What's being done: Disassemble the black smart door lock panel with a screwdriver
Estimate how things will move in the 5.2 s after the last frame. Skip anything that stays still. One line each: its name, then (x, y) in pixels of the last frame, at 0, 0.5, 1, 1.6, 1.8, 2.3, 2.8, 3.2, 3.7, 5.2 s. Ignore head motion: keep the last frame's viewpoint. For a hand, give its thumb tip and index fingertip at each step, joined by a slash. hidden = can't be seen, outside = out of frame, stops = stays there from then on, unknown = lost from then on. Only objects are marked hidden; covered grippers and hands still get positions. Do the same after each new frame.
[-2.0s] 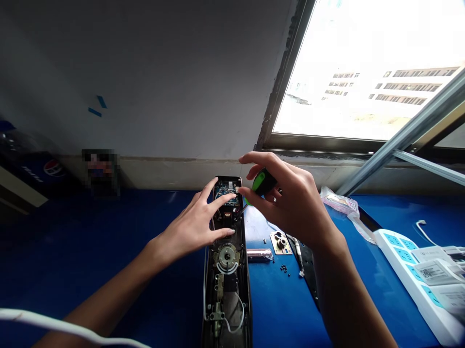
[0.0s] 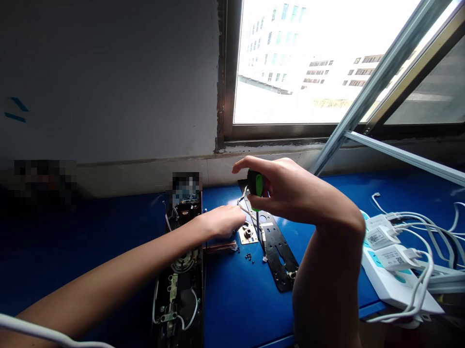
green and black screwdriver: (256, 191) (224, 190) (156, 165) (156, 167) (158, 168) (162, 167) (168, 162) (148, 163) (134, 178) (146, 176)
left hand: (229, 227)/(232, 233) (205, 218)/(214, 214) (158, 208)/(174, 202) (160, 209)/(175, 204) (165, 209)/(178, 206) (168, 207)/(175, 209) (174, 214)/(181, 217) (164, 204)/(170, 197) (164, 204)/(174, 198) (170, 207)/(175, 197)
right hand: (254, 197)/(235, 174) (221, 201)/(195, 167) (146, 176)/(146, 144) (150, 174)/(147, 145) (152, 173)/(148, 145) (155, 171)/(151, 143) (162, 171)/(152, 136) (148, 179)/(129, 134) (131, 182)/(115, 158) (139, 179)/(129, 162)

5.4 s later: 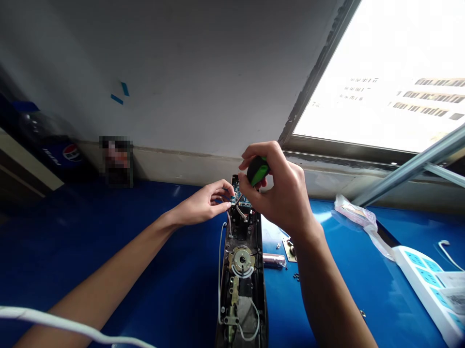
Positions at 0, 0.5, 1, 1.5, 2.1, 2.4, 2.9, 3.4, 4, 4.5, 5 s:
green and black screwdriver: (255, 175) (254, 174) (258, 175) (257, 175) (257, 176) (256, 175) (257, 175) (258, 174) (311, 160) (376, 159) (348, 197)
left hand: (233, 205)/(237, 195) (235, 205)/(234, 199) (234, 207)/(234, 199) (234, 208)/(238, 199) (234, 208)/(237, 201) (234, 207)/(236, 201) (235, 208)/(237, 201) (234, 208)/(236, 202) (243, 212)/(242, 208) (284, 215)/(280, 205) (282, 235)/(284, 242)
right hand: (248, 177)/(241, 160) (247, 182)/(241, 152) (250, 179)/(242, 153) (255, 184)/(243, 150) (246, 178)/(242, 151) (244, 181)/(242, 149) (247, 179)/(243, 152) (253, 184)/(244, 149) (290, 168)/(313, 130) (347, 165)/(382, 121) (344, 202)/(325, 171)

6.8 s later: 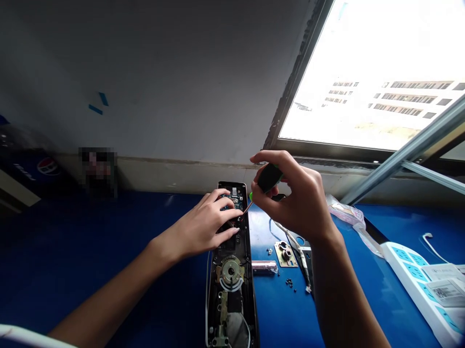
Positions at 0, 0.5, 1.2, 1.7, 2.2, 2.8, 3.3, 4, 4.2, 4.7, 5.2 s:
green and black screwdriver: (265, 182) (260, 184) (267, 184) (267, 186) (269, 187) (266, 186) (270, 184) (272, 184) (272, 183) (274, 185) (276, 179)
left hand: (237, 230)/(244, 216) (237, 229)/(244, 218) (237, 227)/(240, 214) (238, 229)/(238, 197) (239, 233)/(239, 203) (238, 235)/(241, 210) (236, 236)/(240, 212) (234, 236)/(239, 212) (234, 236)/(239, 212) (234, 236)/(240, 212) (240, 232)/(238, 206)
right hand: (262, 187)/(250, 165) (257, 186)/(244, 167) (250, 189)/(249, 164) (255, 189)/(250, 170) (262, 194)/(250, 160) (259, 198)/(248, 166) (259, 189)/(253, 162) (260, 187)/(254, 156) (265, 194)/(258, 150) (258, 191)/(255, 159) (272, 188)/(261, 152)

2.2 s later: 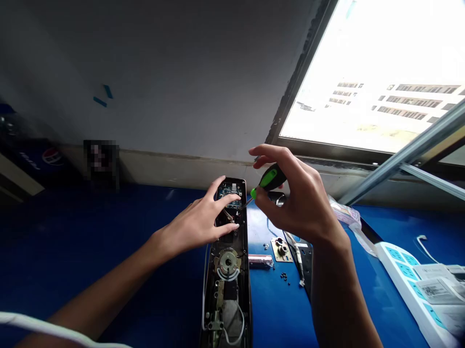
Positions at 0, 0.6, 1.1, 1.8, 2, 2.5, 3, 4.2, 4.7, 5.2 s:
green and black screwdriver: (267, 182) (264, 181) (269, 179) (270, 179) (270, 178) (272, 180) (274, 174) (338, 203) (341, 203) (323, 202)
left hand: (238, 227)/(239, 199) (236, 228)/(240, 205) (235, 229)/(239, 207) (233, 229)/(238, 207) (233, 229)/(238, 207) (232, 229)/(238, 207) (238, 226)/(237, 201) (272, 238)/(276, 245) (270, 239)/(267, 244) (275, 231)/(272, 236)
right hand: (260, 188)/(250, 155) (257, 192)/(248, 160) (258, 184)/(253, 157) (259, 181)/(254, 151) (263, 189)/(258, 146) (257, 185)/(255, 154) (270, 183)/(261, 148) (334, 213)/(314, 181) (339, 213)/(318, 180) (319, 213)/(300, 180)

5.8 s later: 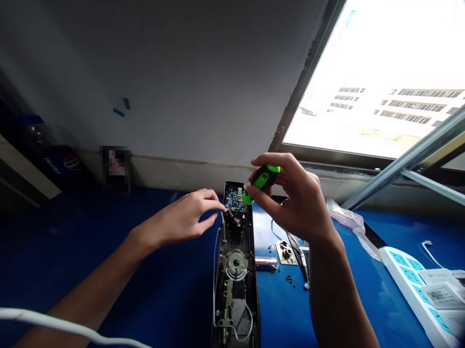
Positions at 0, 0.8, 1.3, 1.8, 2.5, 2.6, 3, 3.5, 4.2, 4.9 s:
green and black screwdriver: (261, 184) (247, 193) (246, 196) (249, 194) stops
left hand: (219, 215)/(227, 213) (223, 223)/(226, 224) (226, 233)/(226, 228) (226, 234)/(228, 227) (227, 235)/(228, 228) (226, 236)/(228, 229) (231, 234)/(228, 227) (229, 225)/(224, 229) (227, 226)/(227, 227) (225, 226)/(228, 226)
right hand: (251, 191)/(252, 167) (230, 201)/(238, 184) (233, 201)/(234, 185) (238, 197)/(233, 178) (243, 196)/(232, 174) (242, 201)/(232, 172) (238, 202)/(232, 177) (246, 196)/(236, 182) (247, 199)/(232, 179) (247, 199)/(234, 177)

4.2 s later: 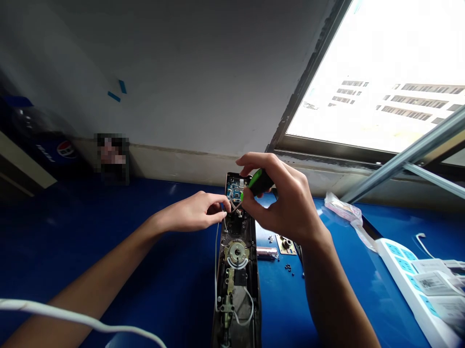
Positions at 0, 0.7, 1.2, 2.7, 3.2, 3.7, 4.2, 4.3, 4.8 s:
green and black screwdriver: (256, 185) (257, 184) (254, 183) (256, 184) (253, 182) (263, 178) (301, 173) (305, 173) (319, 196)
left hand: (229, 217)/(228, 217) (227, 217)/(229, 217) (228, 217)/(228, 218) (227, 216)/(230, 216) (227, 217)/(231, 215) (222, 210)/(228, 203) (239, 217)/(238, 221) (237, 220)/(237, 222) (268, 239)/(272, 241)
right hand: (251, 188)/(237, 166) (251, 188)/(239, 165) (246, 193)/(238, 163) (248, 189)/(240, 166) (248, 194)/(241, 165) (260, 190)/(250, 161) (286, 185)/(299, 150) (290, 187)/(298, 151) (315, 204)/(296, 175)

